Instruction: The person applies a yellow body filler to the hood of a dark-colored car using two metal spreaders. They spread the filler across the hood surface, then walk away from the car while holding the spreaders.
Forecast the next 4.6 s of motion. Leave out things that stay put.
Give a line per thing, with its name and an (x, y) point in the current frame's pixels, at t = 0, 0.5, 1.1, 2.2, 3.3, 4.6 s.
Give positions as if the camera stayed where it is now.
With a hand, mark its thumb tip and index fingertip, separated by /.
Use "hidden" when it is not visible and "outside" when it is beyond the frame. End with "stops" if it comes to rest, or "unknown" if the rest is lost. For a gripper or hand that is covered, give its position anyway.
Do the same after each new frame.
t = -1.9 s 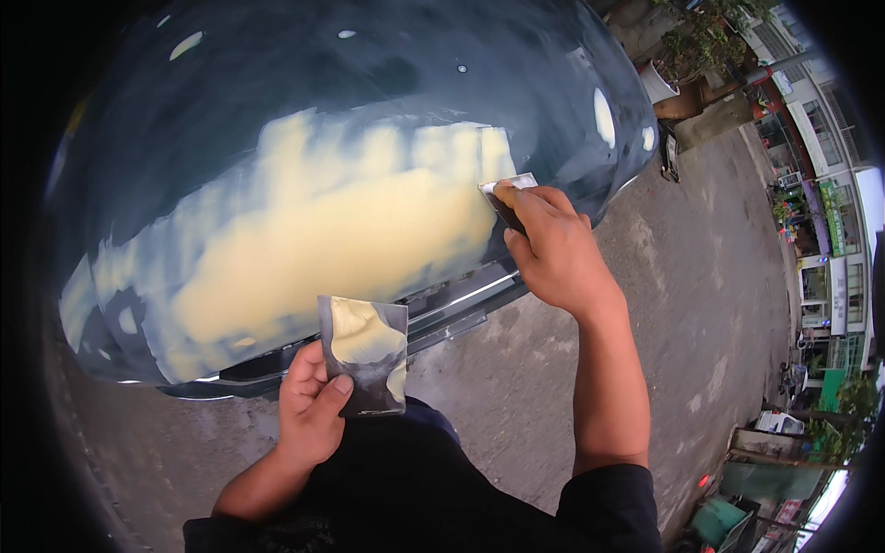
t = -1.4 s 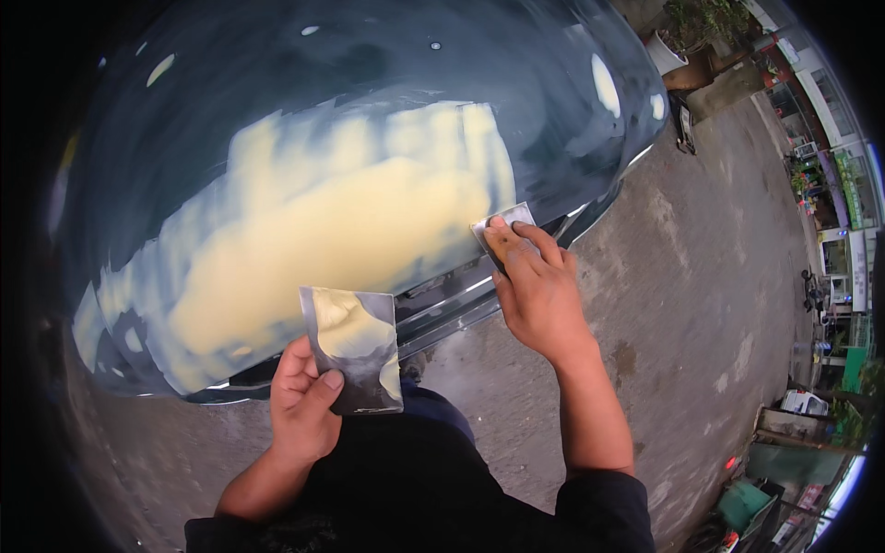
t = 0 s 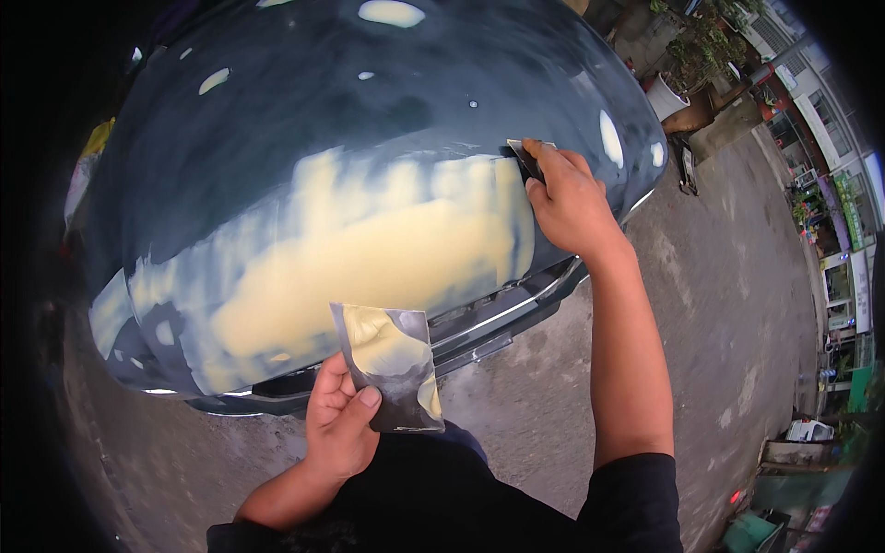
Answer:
rectangular metal spreader: (391, 368) (388, 362) hidden (377, 368) (376, 361) (429, 343)
rectangular metal spreader: (532, 165) (512, 238) (515, 303) (504, 278) (525, 262) (488, 415)
right hand: (539, 188)/(533, 149) (518, 272)/(504, 223) (509, 328)/(501, 297) (503, 313)/(491, 276) (526, 295)/(515, 255) (508, 422)/(538, 365)

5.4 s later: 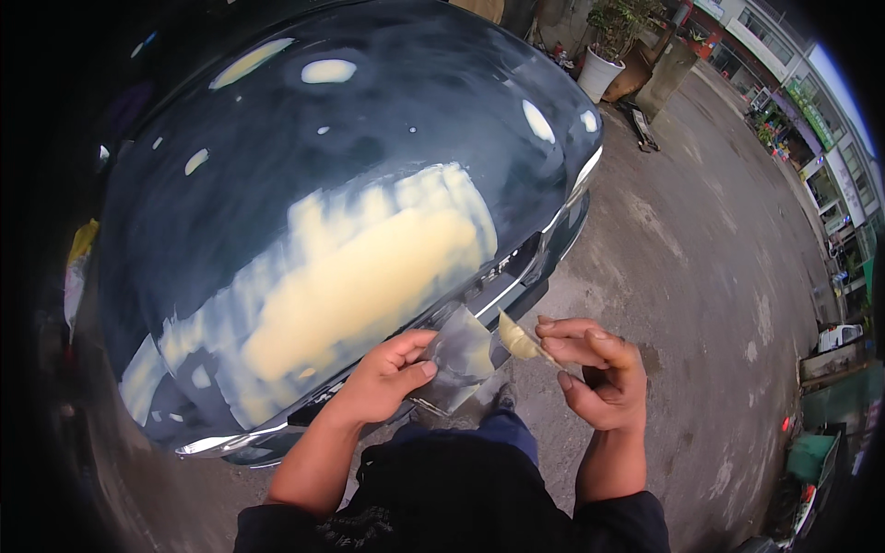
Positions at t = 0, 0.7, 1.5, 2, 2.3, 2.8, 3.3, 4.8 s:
rectangular metal spreader: (454, 362) (562, 286) (477, 355) (468, 346) (466, 342) (465, 345) (457, 342) (438, 353)
rectangular metal spreader: (542, 353) (622, 262) (489, 177) (488, 192) (503, 217) (512, 246) (515, 273) (498, 233)
left hand: (433, 364)/(445, 339) (556, 307)/(544, 278) (466, 380)/(457, 355) (456, 367)/(449, 344) (457, 361)/(446, 340) (456, 363)/(445, 341) (451, 358)/(436, 336) (432, 371)/(415, 347)
right hand: (560, 376)/(584, 327) (625, 294)/(623, 255) (513, 189)/(484, 162) (514, 204)/(482, 180) (521, 239)/(492, 205) (523, 271)/(502, 237) (524, 295)/(509, 264) (509, 258)/(486, 219)

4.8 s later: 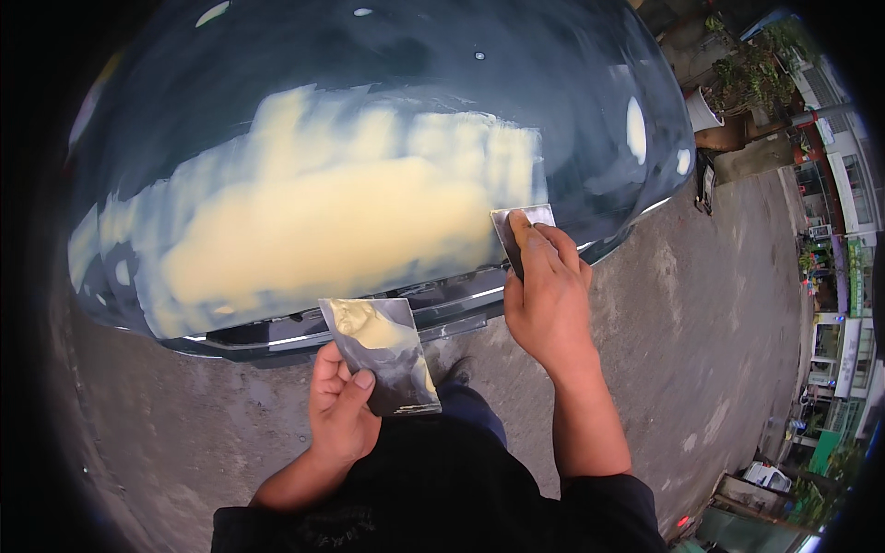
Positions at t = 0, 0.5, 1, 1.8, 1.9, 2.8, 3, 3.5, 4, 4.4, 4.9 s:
rectangular metal spreader: (382, 355) (377, 352) (369, 351) (375, 341) (398, 347) (506, 439) (516, 472) outside outside (650, 508) (620, 533)
rectangular metal spreader: (527, 239) (504, 287) (547, 262) (494, 357) (473, 411) (585, 393) (568, 473) (559, 502) (606, 533) (661, 483) (687, 525)
left hand: (365, 377)/(358, 335) (360, 373)/(352, 325) (352, 373)/(344, 328) (357, 362)/(348, 313) (382, 368)/(373, 319) (497, 455)/(483, 423) (512, 490)/(492, 460) outside outside (649, 513)/(650, 505) (619, 543)/(611, 534)
right hand: (525, 275)/(522, 215) (490, 314)/(500, 272) (532, 281)/(563, 241) (471, 384)/(499, 332) (464, 435)/(491, 385) (600, 391)/(594, 334) (574, 474)/(540, 423) (565, 504)/(551, 469) (613, 531)/(606, 513) (667, 477)/(669, 454) (677, 514)/(701, 533)

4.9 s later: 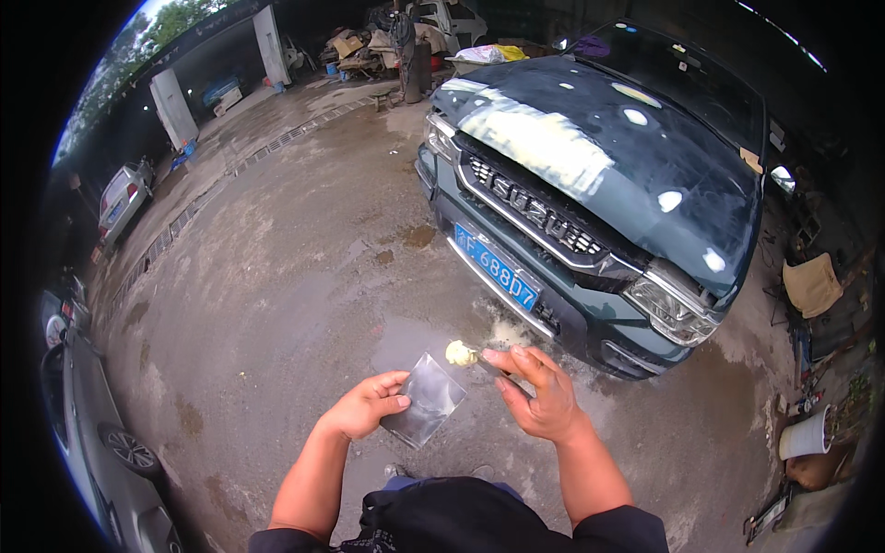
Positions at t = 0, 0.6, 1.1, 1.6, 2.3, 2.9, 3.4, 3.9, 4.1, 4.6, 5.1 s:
rectangular metal spreader: (425, 401) (288, 407) (224, 398) (225, 394) (258, 501) outside outside hidden hidden hidden hidden
rectangular metal spreader: (498, 369) (287, 380) (261, 392) (251, 372) (223, 472) outside outside hidden hidden hidden hidden
left hand: (409, 402)/(423, 384) (278, 405)/(290, 385) (220, 409)/(218, 390) (227, 406)/(217, 388) (252, 504)/(244, 493) outside unknown
right hand: (501, 381)/(506, 347) (318, 392)/(277, 384) (263, 388)/(258, 346) (243, 368)/(239, 333) (233, 459)/(215, 474) outside outside unknown

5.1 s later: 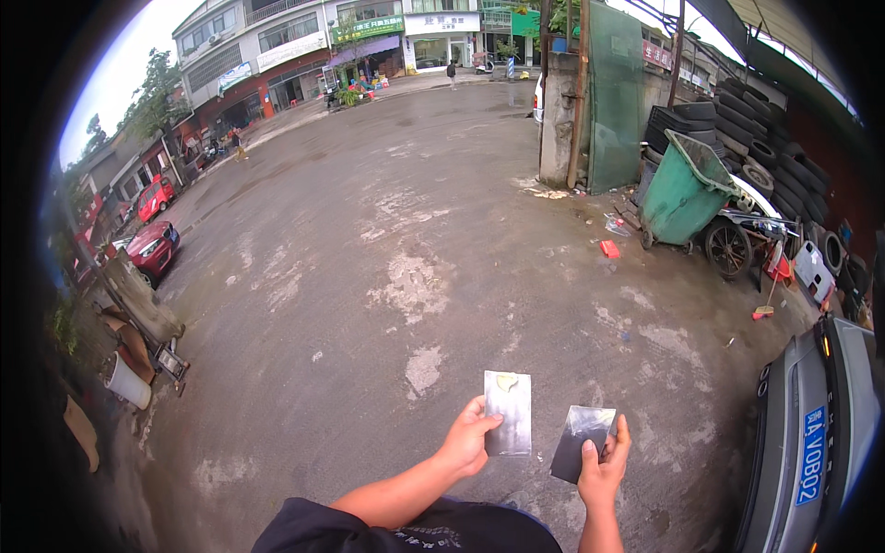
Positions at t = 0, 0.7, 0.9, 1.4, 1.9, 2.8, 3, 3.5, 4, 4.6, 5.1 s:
rectangular metal spreader: (507, 413) (590, 243) (596, 221) (651, 205) (669, 201) (659, 175) (663, 174) (673, 178) (688, 185) (678, 193) (671, 205)
rectangular metal spreader: (582, 444) (627, 289) (649, 267) (663, 234) (680, 210) (712, 160) (707, 177) (691, 192) (680, 178) (666, 185) (647, 188)
left hand: (501, 417)/(501, 398) (588, 244)/(583, 234) (594, 223)/(590, 214) (650, 208)/(648, 201) (670, 203)/(672, 202) (657, 173)/(657, 172) (661, 171)/(661, 170) (673, 175)/(677, 179) (692, 183)/(696, 191) (682, 192)/(677, 195) (679, 204)/(668, 208)
right hand: (587, 446)/(623, 418) (632, 301)/(642, 271) (657, 266)/(677, 256) (667, 233)/(675, 230) (684, 208)/(690, 209) (717, 160)/(726, 159) (710, 176)/(718, 177) (694, 190)/(700, 197) (684, 179)/(692, 183) (670, 184)/(679, 194) (651, 188)/(659, 198)

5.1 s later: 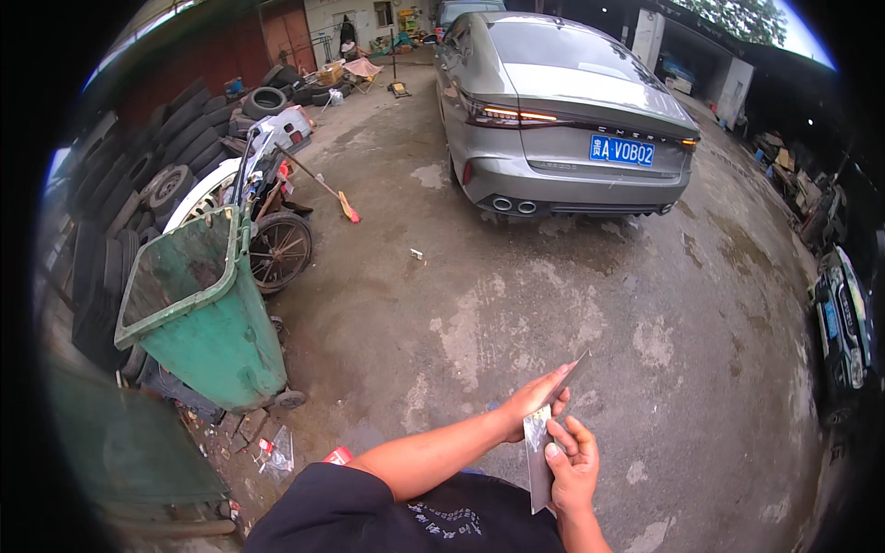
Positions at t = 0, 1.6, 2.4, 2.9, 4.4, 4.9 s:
rectangular metal spreader: (560, 384) (478, 256) (644, 275) (681, 253) (780, 275) (766, 262)
rectangular metal spreader: (539, 458) (487, 314) (611, 347) (683, 283) (778, 294) (793, 269)
left hand: (561, 366)/(577, 391) (466, 270)/(475, 245) (630, 287)/(639, 259) (675, 253)/(684, 244) (779, 278)/(784, 277) (766, 257)/(766, 260)
right hand: (552, 448)/(573, 419) (492, 299)/(515, 283) (621, 337)/(632, 326) (689, 278)/(698, 275) (781, 297)/(786, 294) (793, 276)/(802, 265)

